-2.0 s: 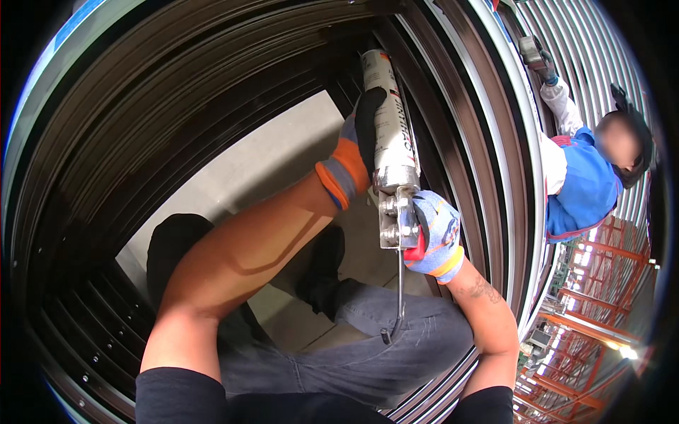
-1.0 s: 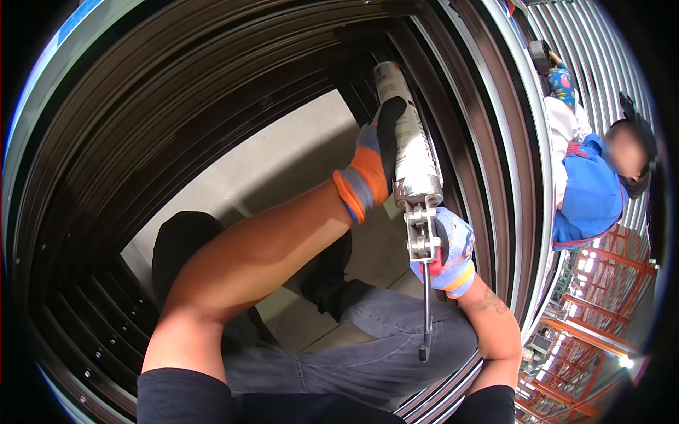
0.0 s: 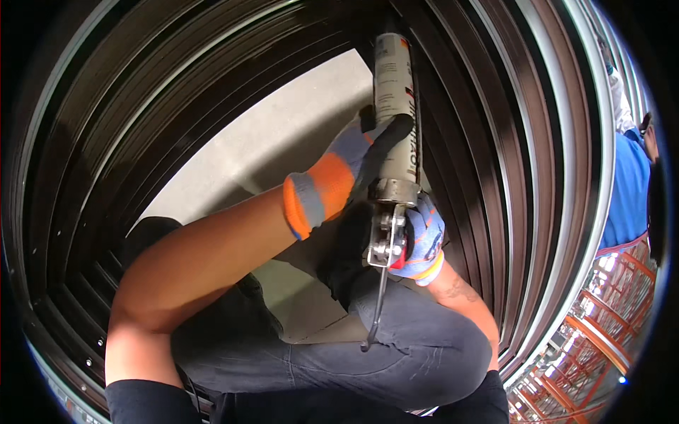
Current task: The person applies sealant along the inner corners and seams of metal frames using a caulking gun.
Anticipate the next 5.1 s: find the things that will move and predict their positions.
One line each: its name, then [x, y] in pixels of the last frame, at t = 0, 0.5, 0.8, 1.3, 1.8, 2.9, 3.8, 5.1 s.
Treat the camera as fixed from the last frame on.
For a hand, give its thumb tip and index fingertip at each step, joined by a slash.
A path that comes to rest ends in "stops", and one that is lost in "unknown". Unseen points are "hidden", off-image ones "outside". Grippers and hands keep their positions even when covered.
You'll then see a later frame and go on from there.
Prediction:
caulking gun with sealant cartridge: [395, 175] [379, 160] [377, 155] [378, 161] [381, 164] [371, 174] [370, 156] [373, 171]
left hand: [412, 121]/[406, 122] [392, 104]/[393, 111] [388, 102]/[389, 107] [388, 107]/[390, 111] [394, 108]/[394, 117] [386, 132]/[382, 126] [380, 109]/[381, 111] [380, 124]/[382, 128]
right hand: [375, 238]/[391, 209] [363, 228]/[380, 191] [360, 226]/[377, 187] [363, 225]/[380, 193] [364, 228]/[381, 199] [355, 232]/[367, 197] [357, 206]/[359, 188] [356, 223]/[364, 196]

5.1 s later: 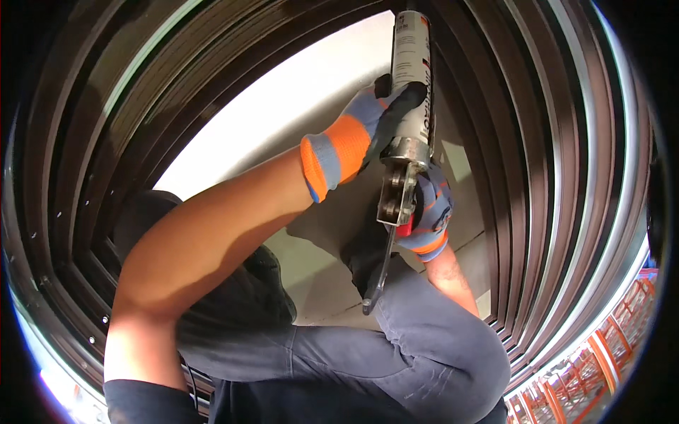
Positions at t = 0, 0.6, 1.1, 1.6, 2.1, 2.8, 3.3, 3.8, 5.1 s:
caulking gun with sealant cartridge: [408, 143] [397, 130] [392, 117] [392, 118] [394, 127] [466, 140] [423, 143] [203, 3] [55, 311]
left hand: [418, 86]/[420, 93] [406, 98]/[408, 101] [397, 89]/[401, 92] [396, 90]/[400, 93] [403, 94]/[406, 101] [404, 121]/[388, 116] [286, 183]/[294, 68] [143, 299]/[16, 202] unknown
right hand: [385, 203]/[395, 172] [386, 189]/[397, 160] [385, 180]/[397, 147] [387, 180]/[396, 152] [384, 189]/[390, 165] [459, 240]/[471, 203] [536, 184]/[524, 138] unknown

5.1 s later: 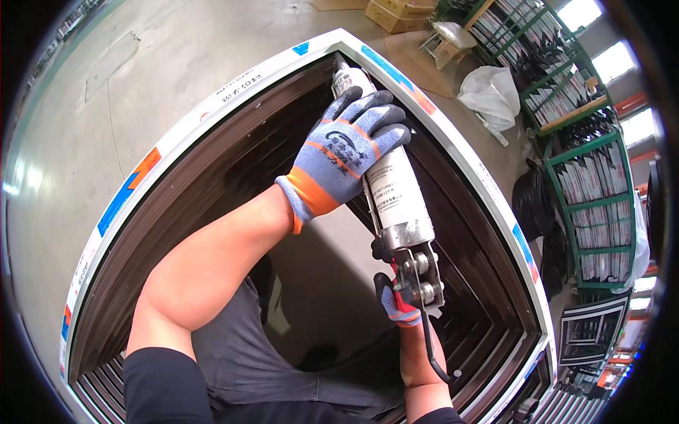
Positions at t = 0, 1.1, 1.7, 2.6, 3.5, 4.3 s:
caulking gun with sealant cartridge: [401, 212] [415, 215] [423, 264] [378, 218] [380, 226] [385, 223]
left hand: [380, 157]/[402, 137] [389, 168]/[413, 142] [391, 208]/[419, 193] [353, 158]/[381, 146] [356, 175]/[385, 157] [359, 180]/[387, 154]
right hand: [379, 276]/[388, 260] [399, 291]/[404, 259] [399, 324]/[406, 314] [373, 257]/[371, 245] [377, 268]/[370, 258] [377, 275]/[378, 261]

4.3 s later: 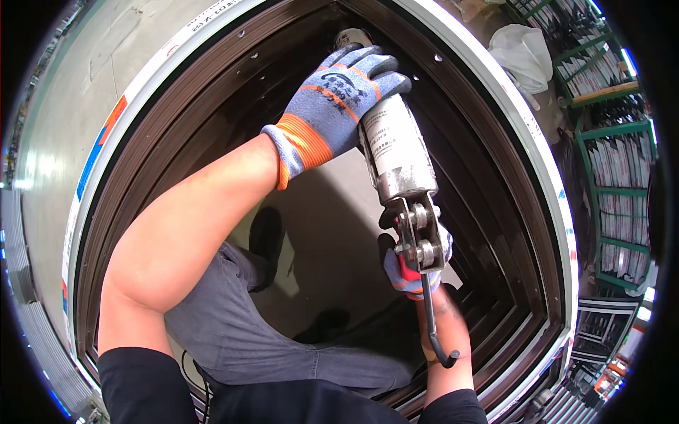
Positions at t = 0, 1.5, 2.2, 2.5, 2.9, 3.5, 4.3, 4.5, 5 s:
caulking gun with sealant cartridge: [403, 170] [370, 171] [374, 173] [378, 175] [390, 176] [434, 189] [438, 163] [433, 156] [340, 205]
left hand: [372, 116]/[405, 83] [343, 113]/[378, 90] [343, 120]/[375, 95] [350, 123]/[383, 101] [302, 51]/outside [187, 57]/[165, 65] [221, 60]/[209, 46] [204, 63]/[217, 30] [187, 45]/[201, 2]
right hand: [392, 236]/[393, 218] [381, 192]/[372, 193] [373, 228]/[373, 206] [371, 230]/[374, 210] [385, 238]/[393, 220] [411, 275]/[419, 245] [438, 293]/[417, 244] [432, 269]/[410, 227] [304, 261]/[331, 235]

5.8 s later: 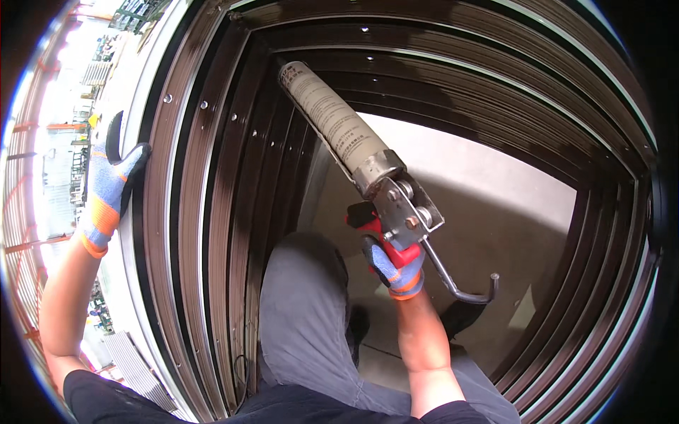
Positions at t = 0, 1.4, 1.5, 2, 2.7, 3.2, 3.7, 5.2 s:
caulking gun with sealant cartridge: [371, 167] [368, 168] [368, 170] [372, 167] [391, 174] [375, 161] [374, 162] [379, 170]
left hand: [140, 146]/[125, 115] [140, 146]/[122, 111] [139, 145]/[121, 111] [140, 146]/[123, 112] [128, 145]/[121, 117] [123, 147]/[117, 120] [120, 148]/[115, 122] [126, 147]/[119, 118]
right hand: [363, 245]/[375, 209] [363, 243]/[367, 214] [373, 245]/[376, 205] [364, 245]/[369, 220] [390, 245]/[398, 208] [369, 230]/[369, 209] [367, 227]/[372, 202] [374, 241]/[383, 215]

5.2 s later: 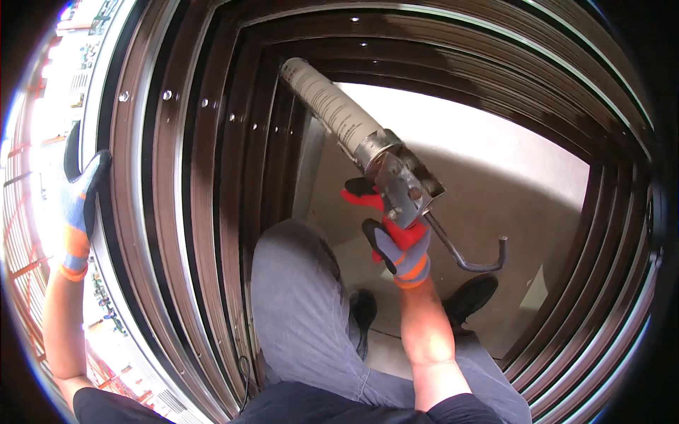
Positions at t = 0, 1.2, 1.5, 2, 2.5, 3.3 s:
caulking gun with sealant cartridge: [373, 148] [377, 138] [376, 140] [384, 142] [374, 145] [422, 163]
left hand: [97, 159]/[87, 130] [70, 172]/[78, 149] [72, 175]/[80, 151] [73, 172]/[79, 146] [76, 166]/[77, 139] [69, 164]/[69, 138]
right hand: [374, 230]/[382, 199] [376, 202]/[369, 184] [374, 205]/[369, 188] [380, 210]/[374, 195] [366, 225]/[382, 190] [424, 228]/[413, 203]

